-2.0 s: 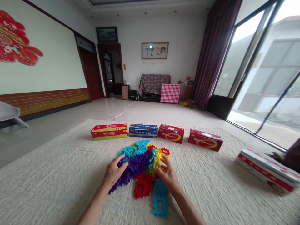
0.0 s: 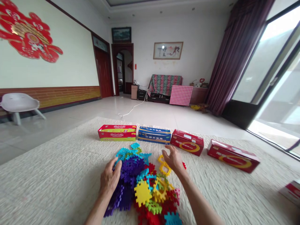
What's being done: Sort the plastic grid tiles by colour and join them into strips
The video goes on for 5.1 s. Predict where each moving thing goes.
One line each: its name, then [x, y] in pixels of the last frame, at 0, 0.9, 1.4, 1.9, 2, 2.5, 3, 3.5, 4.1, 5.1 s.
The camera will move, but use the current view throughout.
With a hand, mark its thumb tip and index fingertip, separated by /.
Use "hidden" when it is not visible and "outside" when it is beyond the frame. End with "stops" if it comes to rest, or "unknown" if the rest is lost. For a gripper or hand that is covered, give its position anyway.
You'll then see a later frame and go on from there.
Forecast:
pile of colourful plastic grid tiles: [143, 184] [134, 183] [130, 188] [138, 198] [139, 199] [125, 195] [124, 199] [114, 190] [100, 184] [60, 176]
left hand: [119, 161]/[118, 159] [110, 159]/[112, 158] [112, 160]/[114, 157] [126, 190]/[125, 169] outside/[131, 185] [112, 195]/[117, 178] outside/[161, 214] [129, 214]/[135, 195] [106, 176]/[108, 162] [90, 183]/[98, 170]
right hand: [163, 151]/[163, 147] [141, 147]/[141, 145] [129, 149]/[128, 149] [168, 174]/[168, 167] [164, 176]/[165, 168] [137, 171]/[137, 165] [176, 197]/[173, 187] [139, 185]/[140, 175] [132, 160]/[132, 154] [121, 145]/[122, 142]

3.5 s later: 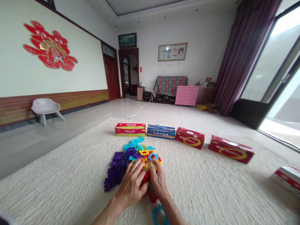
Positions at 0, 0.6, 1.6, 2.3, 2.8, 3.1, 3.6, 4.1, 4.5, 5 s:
pile of colourful plastic grid tiles: [136, 164] [126, 160] [98, 155] [87, 157] [85, 164] [85, 164] [85, 164] [84, 156] [85, 156] [85, 158]
left hand: [146, 181]/[149, 171] [127, 158]/[128, 148] [116, 164]/[120, 155] [104, 162]/[108, 156] [160, 215]/[159, 179] outside/[178, 212] [126, 179]/[128, 168] [97, 159]/[104, 150] [125, 147]/[126, 142] [108, 147]/[110, 141]
right hand: [152, 164]/[151, 160] [145, 148]/[144, 145] [134, 139]/[135, 137] [116, 141]/[114, 142] [164, 156]/[161, 158] [174, 165]/[170, 165] [144, 168]/[140, 165] [112, 154]/[111, 150] [131, 151]/[127, 150] [130, 153]/[126, 152]

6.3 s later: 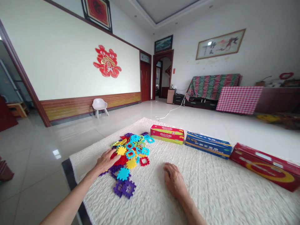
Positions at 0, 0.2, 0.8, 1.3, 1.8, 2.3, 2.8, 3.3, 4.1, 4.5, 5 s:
pile of colourful plastic grid tiles: [126, 157] [127, 157] [126, 153] [128, 152] [125, 153] [125, 156] [136, 162] [143, 168] [155, 166] [164, 168] [166, 161]
left hand: [118, 155]/[116, 150] [117, 155]/[116, 149] [123, 171]/[128, 164] [130, 142]/[132, 137] [123, 140]/[121, 141] [128, 148]/[127, 145] [152, 161]/[155, 154] [124, 145]/[125, 141] [142, 165]/[144, 160] [154, 154]/[156, 151] [146, 132]/[148, 131]
right hand: [168, 172]/[163, 170] [168, 172]/[163, 170] [169, 172]/[163, 169] [168, 171]/[164, 171] [138, 162]/[145, 148] [138, 167]/[140, 155] [165, 173]/[166, 163] [169, 177]/[163, 158] [153, 184]/[152, 181] [182, 176]/[173, 168] [151, 149]/[152, 142]

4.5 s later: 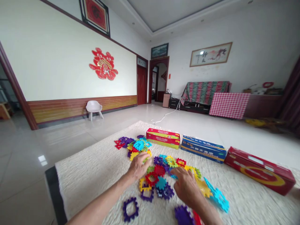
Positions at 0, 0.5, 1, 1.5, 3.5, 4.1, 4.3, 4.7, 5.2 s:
pile of colourful plastic grid tiles: [159, 175] [162, 171] [158, 170] [160, 175] [174, 182] [187, 191] [196, 195] [201, 204] [203, 202]
left hand: [150, 160]/[151, 157] [141, 136]/[143, 135] [141, 142]/[142, 143] [147, 144]/[146, 148] [146, 149]/[147, 149] [142, 159]/[142, 159] [152, 160]/[152, 159] [174, 172]/[174, 166] outside
right hand: [179, 183]/[169, 175] [146, 154]/[148, 147] [140, 155]/[144, 146] [174, 173]/[169, 164] [191, 183]/[177, 173] [133, 210]/[133, 200] [153, 202]/[152, 194] [203, 195]/[199, 184] [246, 217]/[245, 203]

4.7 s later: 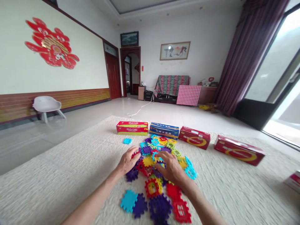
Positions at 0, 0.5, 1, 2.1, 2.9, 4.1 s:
pile of colourful plastic grid tiles: [157, 172] [158, 169] [157, 166] [157, 172] [157, 171] [148, 172]
left hand: [139, 155]/[140, 150] outside/[176, 215] [136, 145]/[136, 143] [159, 141]/[160, 141] [163, 223]/[170, 196] [193, 191]/[195, 175]
right hand: [159, 165]/[157, 158] [184, 170]/[186, 162] [187, 152]/[184, 150] unknown

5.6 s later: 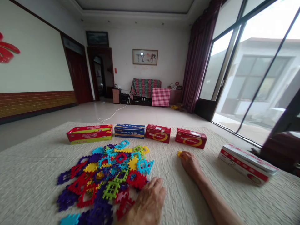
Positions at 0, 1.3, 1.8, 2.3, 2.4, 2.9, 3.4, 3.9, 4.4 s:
yellow open-frame tile: [144, 149] [147, 149] [151, 146] [151, 146] [151, 146] [145, 143] [152, 144] [171, 154] [171, 154]
yellow cut-out tile: hidden [131, 150] [131, 150] [132, 148] [131, 146] [141, 143] [150, 144] [172, 154] [172, 154]
left hand: [159, 196]/[166, 196] [125, 153]/[128, 147] [126, 154]/[129, 149] [125, 148]/[131, 146] [125, 146]/[130, 144] [137, 145]/[140, 142] [142, 150]/[145, 140] [91, 168]/[96, 165] [97, 164]/[101, 164]
right hand: [184, 158]/[180, 156] [148, 148]/[149, 143] [151, 143]/[152, 142] [152, 143]/[152, 143] [152, 142]/[152, 143] [145, 142]/[142, 144] [153, 141]/[153, 141] [168, 144]/[168, 137] [132, 165]/[135, 159]

